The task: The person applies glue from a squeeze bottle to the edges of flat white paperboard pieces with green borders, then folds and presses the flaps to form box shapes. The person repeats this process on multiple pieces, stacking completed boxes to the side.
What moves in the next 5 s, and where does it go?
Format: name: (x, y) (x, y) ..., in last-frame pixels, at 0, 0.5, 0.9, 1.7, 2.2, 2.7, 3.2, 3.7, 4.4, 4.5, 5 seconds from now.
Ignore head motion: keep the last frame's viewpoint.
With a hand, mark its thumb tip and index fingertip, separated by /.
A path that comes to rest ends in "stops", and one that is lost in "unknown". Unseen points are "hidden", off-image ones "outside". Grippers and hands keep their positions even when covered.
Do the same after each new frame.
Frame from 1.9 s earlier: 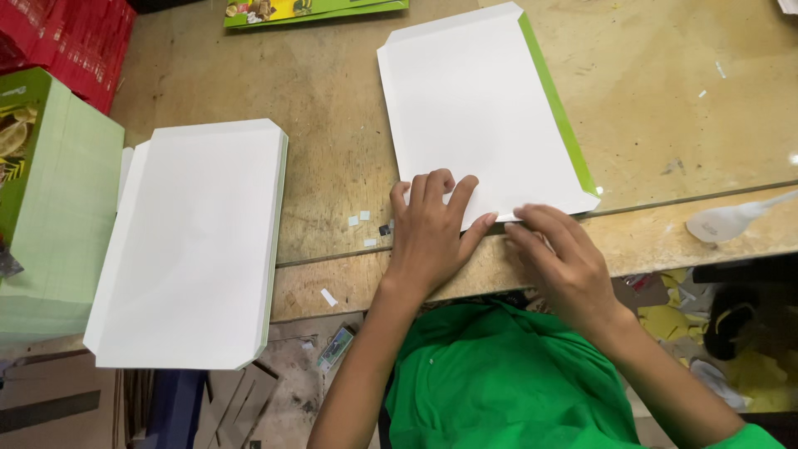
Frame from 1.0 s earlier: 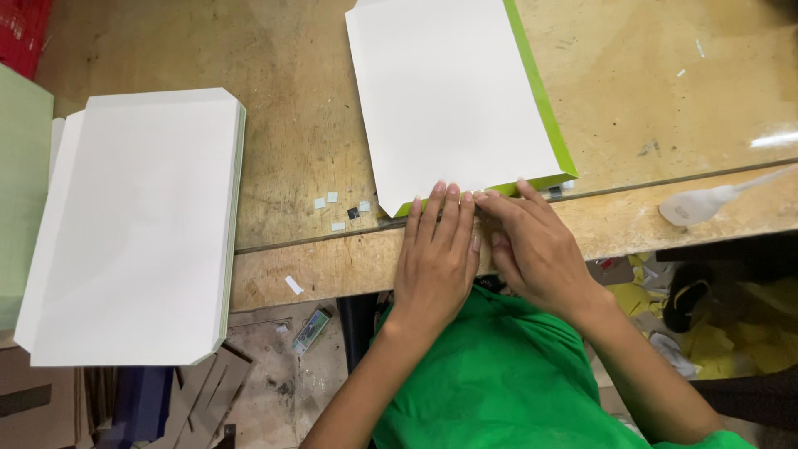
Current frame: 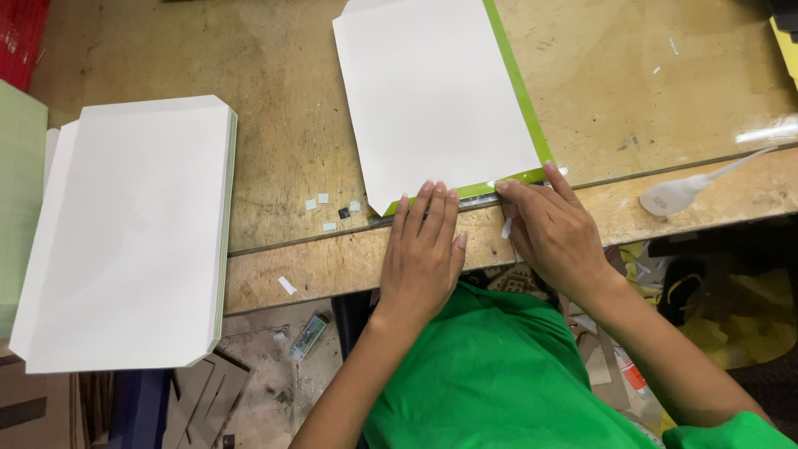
white paperboard piece with green borders: (439, 96) (439, 97) (440, 92) (442, 96) (442, 95) (437, 98) (440, 103) (434, 99) (412, 112) (412, 112) (415, 102)
left hand: (466, 235)/(456, 195) (465, 235)/(455, 193) (470, 236)/(460, 194) (495, 217)/(473, 194) (449, 219)/(439, 202) (424, 223)/(417, 210) (404, 226)/(395, 217) (383, 230)/(376, 222) (386, 243)/(375, 218) (387, 245)/(372, 215) (389, 253)/(355, 203)
right hand: (512, 208)/(501, 185) (544, 193)/(536, 180) (550, 187)/(545, 177) (549, 189)/(545, 179) (550, 190)/(545, 180) (549, 190)/(544, 185) (550, 190)/(545, 185) (453, 199)/(457, 167) (412, 208)/(370, 163) (413, 211)/(363, 164) (384, 215)/(331, 146)

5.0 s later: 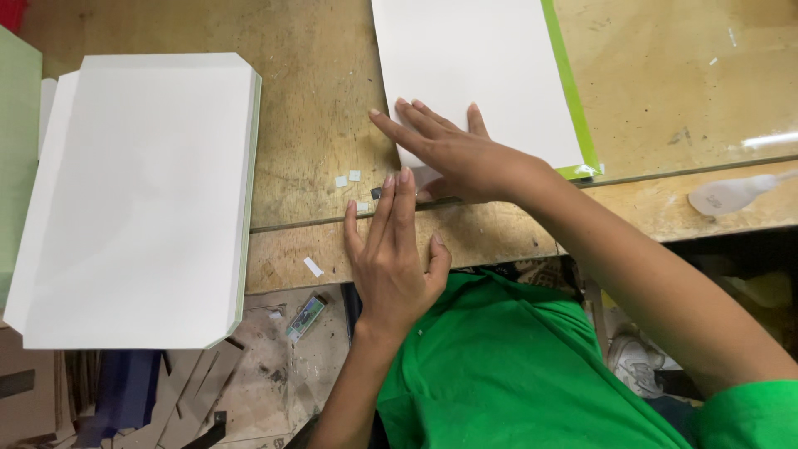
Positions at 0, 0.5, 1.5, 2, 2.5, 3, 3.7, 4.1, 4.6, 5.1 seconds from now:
white paperboard piece with green borders: (476, 71) (493, 61) (495, 69) (491, 79) (489, 86) (497, 78) (480, 108) (451, 113) (453, 105) (501, 111)
white squeeze glue bottle: (727, 196) (727, 196) (727, 196) (727, 196) (727, 196) (727, 196) (729, 204) (718, 219) (735, 174) (726, 182)
left hand: (430, 236)/(406, 179) (436, 232)/(398, 170) (524, 178)/(516, 90) (581, 170)/(587, 92) (605, 166)/(598, 89) (590, 148)/(601, 84) (414, 202)/(437, 179) (450, 190)/(445, 198) (480, 177)/(477, 192) (578, 161)/(574, 187)
right hand: (422, 195)/(374, 115) (415, 199)/(390, 92) (611, 164)/(587, 130) (609, 164)/(591, 125) (622, 159)/(596, 124) (621, 155)/(599, 128) (754, 187)/outside (723, 189)/(776, 192) (719, 154)/(744, 137) (714, 159)/(746, 157)

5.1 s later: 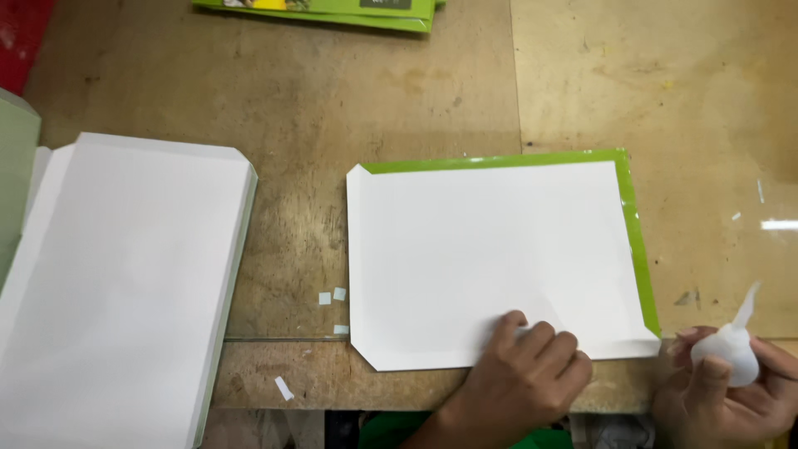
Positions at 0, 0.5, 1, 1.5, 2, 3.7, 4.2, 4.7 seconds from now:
white paperboard piece with green borders: (496, 262) (503, 260) (504, 253) (499, 253) (505, 251) stops
white squeeze glue bottle: (727, 353) (630, 419) (522, 386) (511, 377) (552, 378) (796, 389) (749, 401) (632, 396)
left hand: (567, 346)/(559, 371) (419, 372)/(390, 324) (427, 364)/(401, 335) stops
right hand: (715, 350)/(751, 347) (627, 405)/(636, 390) (507, 366)/(532, 359) (497, 355)/(518, 351) (533, 350)/(558, 348) outside (754, 368)/(762, 367) (628, 368)/(659, 366)

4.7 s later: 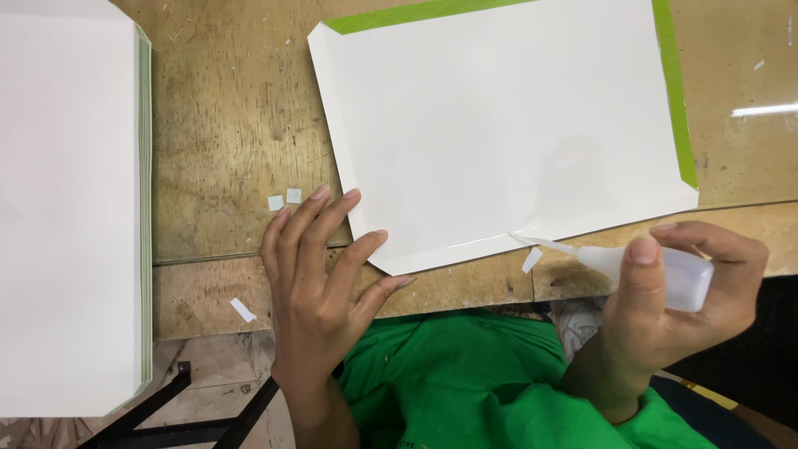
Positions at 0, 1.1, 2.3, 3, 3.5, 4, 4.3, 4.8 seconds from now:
white paperboard piece with green borders: (505, 117) (514, 127) (515, 123) (518, 117) (517, 107) (534, 105) (517, 101) (519, 104)
white squeeze glue bottle: (653, 273) (754, 260) (709, 286) (764, 244) (739, 249) (746, 252) stops
left hand: (415, 270)/(381, 239) (538, 262)/(510, 199) (546, 244)/(508, 193) (541, 223)/(512, 186) (529, 216)/(506, 180) (548, 211)/(511, 186) (522, 202)/(510, 171) (508, 187)/(516, 162)
right hand: (652, 242)/(681, 239) (737, 253)/outside (688, 257)/(709, 259) (738, 235)/outside (714, 238)/(764, 240) (598, 258)/(597, 211) (518, 189)/(533, 119) (525, 173)/(536, 100)

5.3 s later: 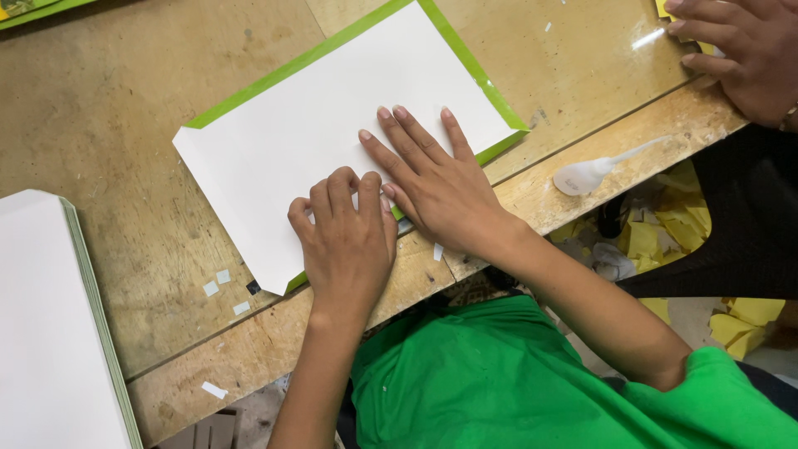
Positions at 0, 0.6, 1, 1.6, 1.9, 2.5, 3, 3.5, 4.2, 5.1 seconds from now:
white paperboard piece with green borders: (350, 140) (352, 139) (351, 137) (351, 136) (351, 136) (354, 137) (350, 132) (347, 134) (330, 137) (310, 158)
left hand: (376, 200)/(372, 178) (380, 200)/(374, 182) (381, 200)/(374, 179) (381, 201)/(373, 180) (381, 201)/(375, 179) (404, 258)/(374, 208) (408, 256)/(381, 205) (421, 259)/(389, 207) (416, 257)/(381, 210) (356, 307)/(248, 274)
right hand: (383, 185)/(362, 133) (384, 186)/(362, 137) (384, 186)/(364, 136) (385, 185)/(365, 136) (385, 186)/(365, 136) (416, 184)/(377, 155) (421, 240)/(396, 210) (437, 226)/(416, 207) (406, 237)/(388, 214) (399, 256)/(369, 233)

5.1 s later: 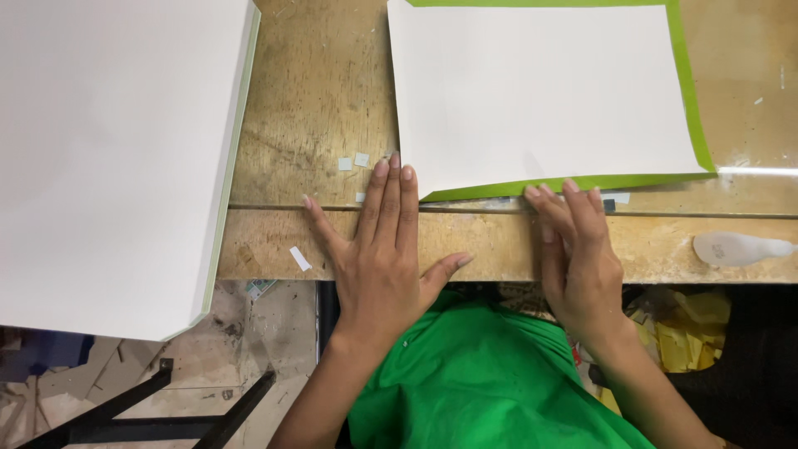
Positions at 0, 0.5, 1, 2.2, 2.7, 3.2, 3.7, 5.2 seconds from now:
white paperboard piece with green borders: (546, 92) (531, 90) (523, 93) (539, 96) (570, 96) (587, 94) (523, 90) (510, 76)
left hand: (476, 255)/(406, 169) (474, 254)/(407, 167) (450, 263)/(407, 174) (444, 269)/(412, 179) (436, 254)/(414, 176) (518, 283)/(507, 194) (446, 220)/(444, 192) (554, 193)/(628, 95)
right hand: (548, 230)/(558, 192) (535, 213)/(536, 178) (512, 219)/(500, 187) (427, 247)/(418, 216) (433, 260)/(431, 232) (671, 233)/(667, 217) (634, 233)/(653, 185) (610, 253)/(749, 177)

